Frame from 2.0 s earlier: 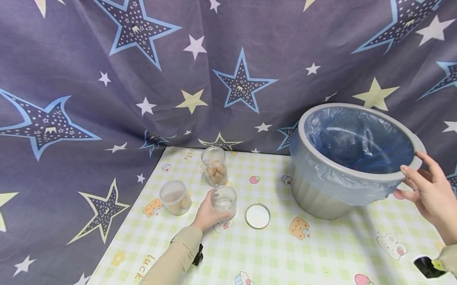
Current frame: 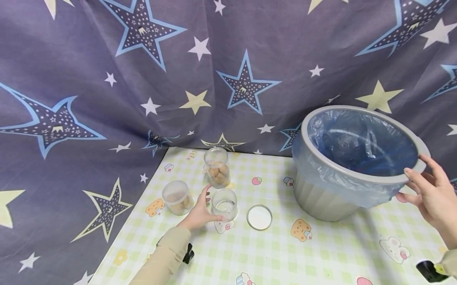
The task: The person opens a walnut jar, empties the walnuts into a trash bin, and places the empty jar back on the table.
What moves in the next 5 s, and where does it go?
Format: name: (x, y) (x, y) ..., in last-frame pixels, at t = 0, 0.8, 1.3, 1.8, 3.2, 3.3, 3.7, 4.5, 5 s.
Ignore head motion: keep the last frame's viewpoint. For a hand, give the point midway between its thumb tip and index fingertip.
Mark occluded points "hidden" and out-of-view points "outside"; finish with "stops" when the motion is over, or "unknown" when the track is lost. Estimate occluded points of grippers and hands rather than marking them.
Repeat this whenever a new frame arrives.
left hand: (211, 199) (191, 180) (175, 180) (163, 186) (173, 198) (173, 198) (174, 197) (172, 195) (178, 190)

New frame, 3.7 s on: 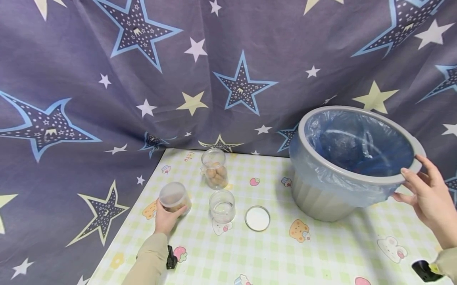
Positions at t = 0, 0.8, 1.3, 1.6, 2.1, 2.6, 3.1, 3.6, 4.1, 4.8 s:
clear plastic walnut jar: (175, 200) (174, 198) (179, 193) (183, 190) (192, 188) (204, 190) (218, 191) (225, 190) (232, 193) (249, 199)
translucent plastic lid: (172, 194) (171, 192) (177, 187) (182, 185) (192, 183) (204, 185) (219, 187) (227, 186) (236, 189) (255, 196)
walnuts: (176, 205) (175, 204) (179, 198) (183, 195) hidden hidden hidden hidden (226, 201) (240, 204)
left hand: (171, 199) (169, 197) (175, 192) (178, 189) (187, 188) (198, 190) (213, 190) (221, 188) (227, 192) (243, 199)
right hand: (401, 162) (401, 162) (401, 161) (401, 161) (401, 161) (402, 161) (402, 161) (402, 161) (387, 167) (286, 199)

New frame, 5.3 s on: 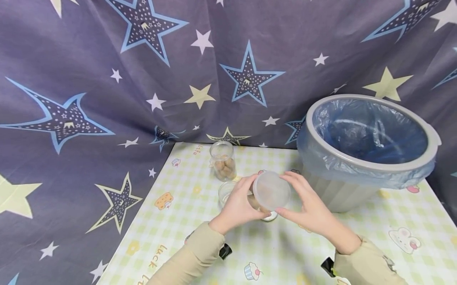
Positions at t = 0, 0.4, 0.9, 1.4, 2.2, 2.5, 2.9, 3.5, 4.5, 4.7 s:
clear plastic walnut jar: (266, 194) (267, 199) (265, 202) (265, 202) (263, 208) (263, 205) (263, 209) (264, 210) (263, 207) (262, 207)
translucent plastic lid: (272, 190) (277, 196) (277, 200) (278, 202) (274, 206) (276, 202) (276, 208) (277, 209) (275, 206) (274, 205)
walnuts: (255, 199) (258, 203) (259, 206) (259, 207) (258, 211) (259, 210) (258, 211) (258, 213) (257, 211) (256, 210)
left hand: (259, 193) (263, 197) (261, 200) (260, 201) (258, 206) (259, 204) (259, 207) (261, 209) (258, 207) (258, 206)
right hand: (272, 191) (265, 193) (263, 199) (264, 201) (266, 197) (264, 194) (265, 207) (267, 213) (263, 208) (263, 203)

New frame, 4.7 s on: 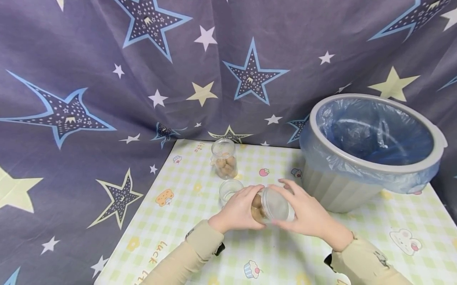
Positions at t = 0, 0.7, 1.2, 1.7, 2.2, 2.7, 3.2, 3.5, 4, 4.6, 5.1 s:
clear plastic walnut jar: (263, 206) (262, 206) (261, 208) (261, 207) (259, 207) (254, 201) (235, 191) (226, 189) (225, 190) (227, 193) (228, 194)
translucent plastic lid: (276, 204) (276, 204) (274, 208) (275, 205) (273, 206) (283, 199) (273, 219) (260, 231) (247, 232) (248, 235) (249, 236)
walnuts: (257, 209) (258, 209) (255, 210) (257, 209) (254, 209) (251, 207) (233, 195) (224, 193) (224, 193) (225, 196) (225, 198)
left hand: (259, 205) (259, 206) (257, 206) (259, 206) (256, 207) (248, 201) (227, 191) (218, 189) (218, 190) stops
right hand: (264, 202) (263, 200) (264, 208) (262, 196) (260, 204) (270, 198) (263, 215) (251, 229) (239, 231) (242, 233) (243, 235)

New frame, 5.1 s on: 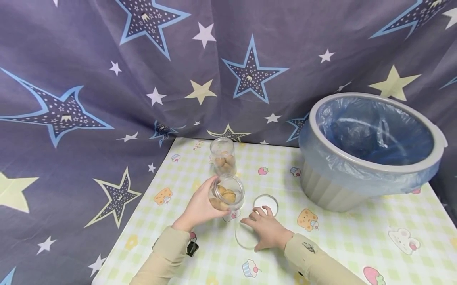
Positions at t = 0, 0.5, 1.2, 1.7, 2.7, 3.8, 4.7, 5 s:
clear plastic walnut jar: (226, 193) (227, 194) (228, 195) (229, 196) (235, 199) (234, 199) (237, 187) (242, 180)
walnuts: (224, 197) (224, 198) (226, 199) (227, 200) (233, 204) (233, 203) (236, 191) (240, 185)
left hand: (218, 192) (220, 193) (220, 193) (222, 195) (228, 199) (226, 198) (229, 187) (234, 182)
right hand: (242, 235) (243, 237) (249, 226) (258, 216) (322, 181) (416, 157) (413, 158) unknown

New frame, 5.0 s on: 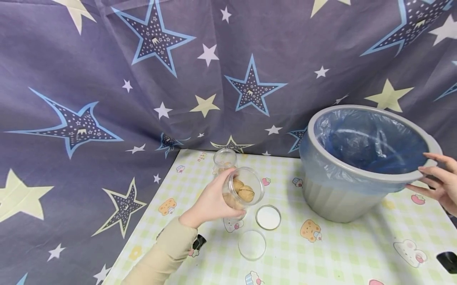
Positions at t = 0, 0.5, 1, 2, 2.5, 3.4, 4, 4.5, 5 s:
clear plastic walnut jar: (243, 188) (258, 171) (279, 144) (318, 130) (320, 129) (326, 127) (328, 130) (328, 128) (323, 128)
walnuts: (241, 193) (255, 176) (274, 153) (314, 137) (317, 136) (330, 139) (324, 138) hidden hidden
left hand: (235, 190) (250, 172) (269, 148) (309, 130) (308, 123) (312, 119) (322, 116) (320, 114) (312, 122)

